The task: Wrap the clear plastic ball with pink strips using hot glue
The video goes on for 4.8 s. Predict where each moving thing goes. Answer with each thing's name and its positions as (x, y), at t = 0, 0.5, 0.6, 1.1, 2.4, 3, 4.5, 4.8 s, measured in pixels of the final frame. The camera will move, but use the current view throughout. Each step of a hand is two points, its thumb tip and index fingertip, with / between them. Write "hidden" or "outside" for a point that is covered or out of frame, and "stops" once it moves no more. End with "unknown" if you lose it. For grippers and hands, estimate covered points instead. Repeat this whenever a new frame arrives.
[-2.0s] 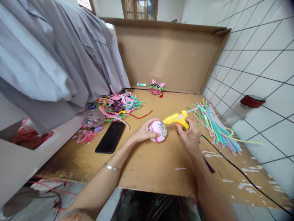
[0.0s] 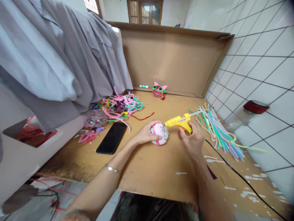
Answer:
yellow hot glue gun: (181, 121) (181, 121) (181, 121) (181, 121) (189, 122) (187, 128) (189, 130) (189, 130)
right hand: (182, 127)/(185, 123) (182, 128)/(186, 123) (182, 128)/(185, 123) (181, 128)/(185, 123) (186, 126)/(191, 126) (186, 127)/(186, 123) (167, 134)/(164, 134) (166, 134)/(163, 134)

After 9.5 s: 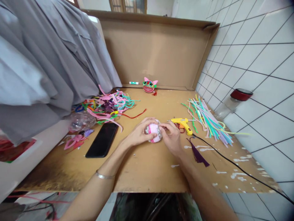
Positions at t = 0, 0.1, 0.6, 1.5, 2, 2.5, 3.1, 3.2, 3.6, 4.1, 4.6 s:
yellow hot glue gun: (182, 123) (182, 123) (182, 123) (182, 117) (186, 112) (184, 118) (186, 121) (187, 121) (186, 122) (189, 120) (191, 122)
red-handled scissors: (181, 129) (181, 129) (181, 129) (181, 129) (181, 129) (181, 129) (181, 129) (181, 129) (181, 129) (181, 129) (157, 120)
left hand: (156, 135)/(158, 126) (156, 135)/(158, 125) (158, 140)/(157, 125) (155, 136)/(152, 121) stops
right hand: (161, 128)/(158, 127) (162, 128)/(158, 127) (162, 127)/(159, 127) (180, 121)/(185, 121) (184, 118)/(188, 116) (182, 122)/(188, 121) (185, 124)/(191, 124) (185, 124)/(192, 124) (188, 127)/(192, 124) (189, 124)/(189, 120) (166, 125)/(165, 126)

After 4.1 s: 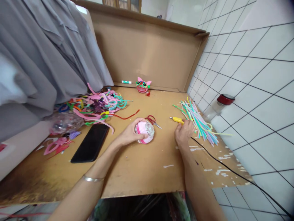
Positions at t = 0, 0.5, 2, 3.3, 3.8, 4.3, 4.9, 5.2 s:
yellow hot glue gun: (181, 122) (182, 123) (177, 117) (172, 119) (177, 120) (176, 123) stops
red-handled scissors: (153, 122) (152, 122) (171, 128) stops
right hand: (180, 125)/(180, 121) (158, 126)/(158, 127) (179, 124)/(181, 122) (172, 128)/(177, 123) (176, 127)/(182, 124) (178, 128)/(181, 125) (175, 126)/(173, 125) (173, 126)/(176, 128)

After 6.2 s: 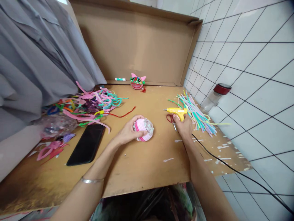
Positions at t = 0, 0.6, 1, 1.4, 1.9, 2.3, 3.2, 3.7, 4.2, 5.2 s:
yellow hot glue gun: (179, 112) (166, 115) (165, 116) (164, 116) (164, 116) (164, 116) (164, 116) (164, 116) (164, 116) (177, 113)
right hand: (175, 116)/(180, 117) (165, 123)/(169, 117) (165, 124)/(168, 119) (163, 124)/(166, 120) (163, 124)/(166, 121) (165, 124)/(167, 119) (164, 124)/(166, 121) (165, 125)/(166, 121) (166, 124)/(167, 121) (172, 117)/(177, 118)

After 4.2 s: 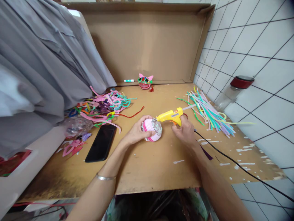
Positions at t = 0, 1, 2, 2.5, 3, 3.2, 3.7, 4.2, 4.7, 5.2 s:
yellow hot glue gun: (172, 115) (186, 112) (184, 119) stops
light pink pipe cleaner: hidden hidden hidden hidden (209, 102) (215, 89) (191, 99) (202, 115) (181, 169) (179, 169)
right hand: (175, 124)/(176, 121) (181, 116)/(187, 117) (191, 113)/(194, 113) (207, 112)/(207, 110) (206, 104)/(206, 107) (216, 96)/(213, 98) (177, 112)/(178, 116) (173, 127)/(171, 129) (164, 129)/(159, 129) (161, 131)/(154, 129)

